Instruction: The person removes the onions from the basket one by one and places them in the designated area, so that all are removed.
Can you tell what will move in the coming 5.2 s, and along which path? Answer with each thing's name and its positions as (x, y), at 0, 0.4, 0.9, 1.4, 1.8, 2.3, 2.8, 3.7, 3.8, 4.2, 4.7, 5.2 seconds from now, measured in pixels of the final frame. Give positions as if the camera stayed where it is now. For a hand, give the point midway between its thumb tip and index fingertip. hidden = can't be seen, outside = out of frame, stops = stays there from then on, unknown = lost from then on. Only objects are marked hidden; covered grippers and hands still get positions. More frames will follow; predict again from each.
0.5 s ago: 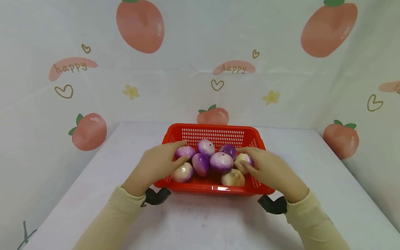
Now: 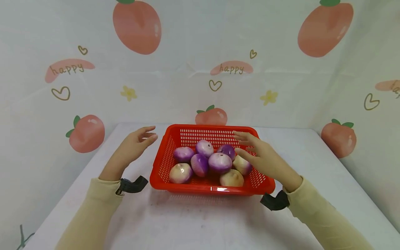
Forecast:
purple and white onion: (220, 162) (220, 162) (220, 162) (219, 162) (219, 162) (219, 162) (219, 162) (262, 124) (268, 123) (279, 124) (280, 128) (275, 134)
left hand: (154, 132) (150, 139) (156, 145) stops
right hand: (232, 143) (221, 143) (215, 150) (216, 157) (216, 160) (216, 161) (216, 161) (264, 122) (271, 121) (283, 121) (282, 125) (278, 133)

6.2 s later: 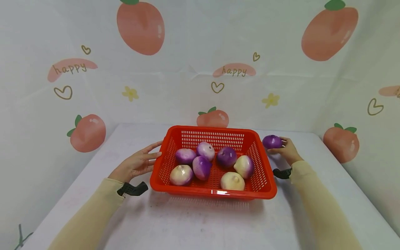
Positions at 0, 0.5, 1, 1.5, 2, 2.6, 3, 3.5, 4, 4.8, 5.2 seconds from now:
cream-topped onion: (233, 182) (233, 182) (233, 182) (233, 182) (233, 182) (233, 182) (233, 182) (233, 182) (231, 181) (231, 168) (259, 135)

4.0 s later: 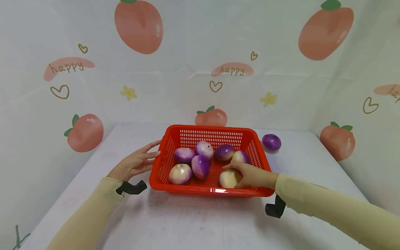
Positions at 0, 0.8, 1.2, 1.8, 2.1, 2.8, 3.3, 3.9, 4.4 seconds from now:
cream-topped onion: (230, 179) (230, 167) (258, 134) (292, 125) (296, 136) (292, 142) stops
right hand: (225, 180) (227, 169) (255, 135) (290, 124) (294, 134) (293, 142) stops

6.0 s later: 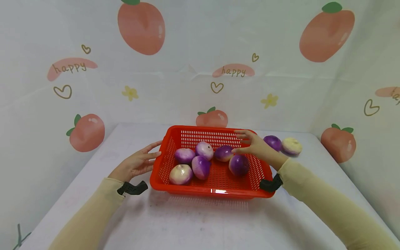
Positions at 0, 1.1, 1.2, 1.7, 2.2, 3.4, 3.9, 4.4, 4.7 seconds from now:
purple and cream onion: (239, 165) (230, 170) (229, 171) (223, 174) (223, 164) (301, 121) (308, 132) (314, 142) (318, 147)
right hand: (233, 141) (226, 164) (225, 167) (216, 175) (218, 167) (304, 118) unknown

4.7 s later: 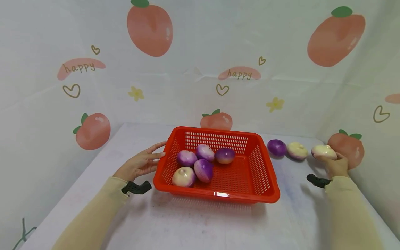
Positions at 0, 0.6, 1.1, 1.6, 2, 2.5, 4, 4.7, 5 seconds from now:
right hand: (321, 152) (325, 156) (321, 155) (322, 155) (320, 155) (320, 155) (291, 107) (209, 144) (203, 160)

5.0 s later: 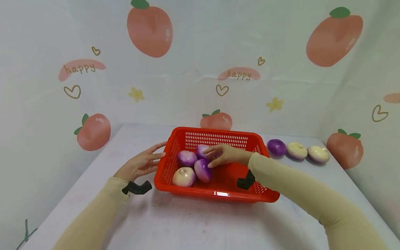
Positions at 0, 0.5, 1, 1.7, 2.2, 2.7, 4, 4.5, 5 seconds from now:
purple and white onion: (204, 170) (205, 171) (210, 156) (262, 125) (291, 136) (292, 149) (281, 163) stops
right hand: (203, 160) (199, 171) (206, 156) (261, 126) (292, 133) (291, 149) (279, 161) stops

